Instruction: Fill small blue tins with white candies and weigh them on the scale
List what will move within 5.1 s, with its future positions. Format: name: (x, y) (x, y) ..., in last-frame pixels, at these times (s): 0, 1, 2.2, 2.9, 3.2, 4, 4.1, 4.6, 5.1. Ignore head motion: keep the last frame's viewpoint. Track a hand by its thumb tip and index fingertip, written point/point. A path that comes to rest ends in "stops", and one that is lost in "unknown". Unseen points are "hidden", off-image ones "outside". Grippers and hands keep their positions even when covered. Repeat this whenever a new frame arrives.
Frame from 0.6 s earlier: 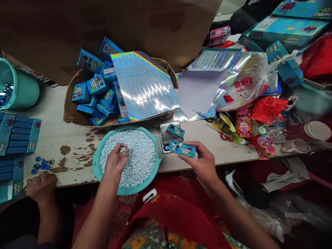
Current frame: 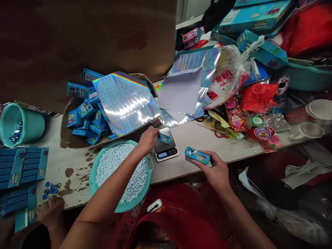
small blue candy tin: (164, 138) (164, 138) (164, 138) (164, 138) (166, 139) (75, 176) (72, 178) (70, 181) (70, 181)
small blue candy tin: (198, 156) (193, 150) (195, 151) (197, 151) (195, 151) (163, 141) (162, 142) (162, 142) (141, 154)
left hand: (156, 138)/(160, 136) (116, 161)/(118, 161) (152, 132)/(152, 133) (142, 149)/(142, 149) (160, 142)/(165, 134) (78, 175)/(70, 180) (77, 174)/(71, 176) (121, 159)/(122, 163) (92, 158)/(98, 167)
right hand: (195, 160)/(200, 153) (188, 154)/(194, 147) (191, 153)/(197, 147) (193, 155)/(199, 148) (192, 155)/(197, 148) (159, 148)/(164, 136) (164, 147)/(170, 134) (179, 146)/(182, 141) (133, 163)/(134, 152)

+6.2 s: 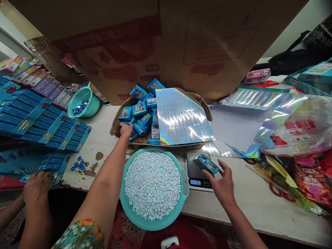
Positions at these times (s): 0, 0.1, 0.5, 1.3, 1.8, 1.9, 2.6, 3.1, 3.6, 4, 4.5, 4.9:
small blue candy tin: (127, 124) (124, 126) (145, 165) (182, 215) (175, 189) (168, 185) (158, 178) (157, 183) (158, 182) (167, 182) (171, 181) (157, 186)
handful of white candies: hidden hidden hidden hidden (144, 180) (142, 180) (139, 180) (137, 186) (139, 190) (138, 187) (137, 184) (136, 182)
left hand: (134, 124)/(125, 123) (130, 127)/(120, 124) (135, 173)/(135, 158) (151, 171)/(146, 168) (141, 169)/(142, 171) (138, 168)/(139, 173) (134, 162)/(136, 171) (133, 166)/(138, 174) (132, 169)/(139, 173) (149, 157)/(151, 157) (151, 166)/(150, 172) (131, 167)/(135, 172)
right hand: (206, 170)/(218, 160) (213, 175)/(232, 165) (186, 181)/(186, 168) (179, 227)/(183, 211) (170, 200)/(173, 190) (165, 195)/(166, 184) (149, 193)/(153, 178) (149, 195)/(153, 181) (149, 192)/(152, 179) (159, 195)/(165, 180) (164, 190)/(169, 178) (151, 194)/(153, 182)

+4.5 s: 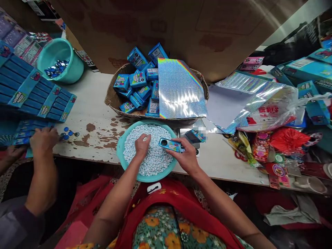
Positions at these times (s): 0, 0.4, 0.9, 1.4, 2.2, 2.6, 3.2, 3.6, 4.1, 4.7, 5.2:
small blue candy tin: (196, 136) (196, 136) (196, 136) (196, 136) (196, 136) (196, 136) (196, 136) (201, 136) (168, 133) (115, 129) (107, 131)
small blue candy tin: (171, 145) (157, 150) (158, 146) (159, 147) (159, 146) (160, 147) (208, 166) (214, 163) (196, 140) stops
handful of white candies: (146, 144) (144, 143) (145, 141) (149, 140) (151, 139) hidden hidden hidden hidden hidden hidden
left hand: (151, 135)/(149, 141) (140, 130)/(142, 135) (140, 125)/(142, 131) (144, 124)/(147, 132) (149, 124)/(152, 134) (150, 123)/(150, 134) (160, 138)/(158, 140) (200, 136)/(207, 133) unknown
right hand: (167, 150)/(171, 141) (154, 154)/(157, 145) (154, 152)/(158, 143) (155, 150)/(159, 141) (156, 150)/(160, 141) (158, 153)/(162, 143) (210, 169)/(212, 163) (217, 165)/(219, 160) (199, 143)/(205, 136) (221, 158)/(218, 155) (204, 147)/(209, 141)

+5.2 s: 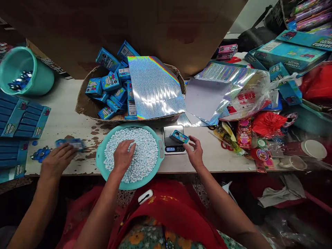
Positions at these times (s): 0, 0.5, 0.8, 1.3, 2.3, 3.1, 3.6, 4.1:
small blue candy tin: (179, 138) (174, 138) (149, 146) (108, 141) (74, 140) (74, 140) (74, 140) hidden
small blue candy tin: hidden hidden hidden hidden (101, 93) (211, 149) (202, 157) (135, 155)
handful of white candies: hidden hidden hidden hidden hidden hidden (121, 148) (108, 155)
left hand: (135, 145)/(135, 141) (132, 147)/(133, 145) (133, 146)/(137, 142) (98, 146)/(97, 135) (121, 148)/(113, 142) (120, 141)/(121, 142) (115, 142)/(119, 142) (98, 141)/(105, 146)
right hand: (185, 145)/(190, 137) (171, 142)/(176, 135) (142, 152)/(144, 141) (112, 141)/(115, 125) (103, 102)/(102, 92) (208, 152)/(212, 147) (201, 159)/(209, 154) (133, 162)/(136, 151)

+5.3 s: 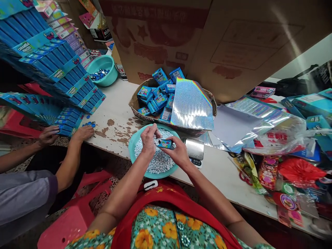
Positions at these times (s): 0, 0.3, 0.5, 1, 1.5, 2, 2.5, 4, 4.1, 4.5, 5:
small blue candy tin: (164, 143) (165, 144) (166, 143) (174, 142) (176, 143) (168, 144) (169, 140) (169, 140) (169, 139) (202, 145) (201, 145)
small blue candy tin: hidden hidden hidden hidden hidden hidden hidden hidden hidden (152, 106) (159, 122)
left hand: (156, 125)/(157, 132) (156, 123)/(159, 130) (159, 122)/(162, 129) (163, 132)/(162, 133) (160, 134)/(157, 138) (160, 123)/(159, 125) (163, 120)/(162, 127) (166, 122)/(167, 128) (166, 122)/(167, 128) (158, 111)/(157, 107) unknown
right hand: (162, 148)/(165, 141) (162, 147)/(165, 141) (163, 145)/(166, 139) (173, 146)/(177, 140) (176, 146)/(180, 141) (166, 147)/(169, 140) (167, 145)/(171, 138) (169, 143)/(172, 136) (168, 142)/(171, 136) (201, 147)/(206, 144) (204, 149)/(219, 145)

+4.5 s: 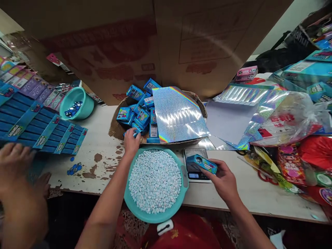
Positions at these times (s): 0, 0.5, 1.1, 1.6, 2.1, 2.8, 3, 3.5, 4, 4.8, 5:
small blue candy tin: (133, 132) (143, 153) (167, 202) (240, 193) (233, 190) (161, 178) (161, 178) (163, 174) (168, 178) (162, 177) (159, 175)
right hand: (201, 170)/(207, 162) (206, 171)/(223, 161) (174, 210)/(169, 188) (243, 184)/(246, 181) (221, 190)/(226, 174) (158, 186)/(159, 174) (159, 183)/(160, 173) (160, 182)/(161, 171) (167, 183)/(169, 172) (158, 181)/(160, 172) (157, 182)/(159, 172)

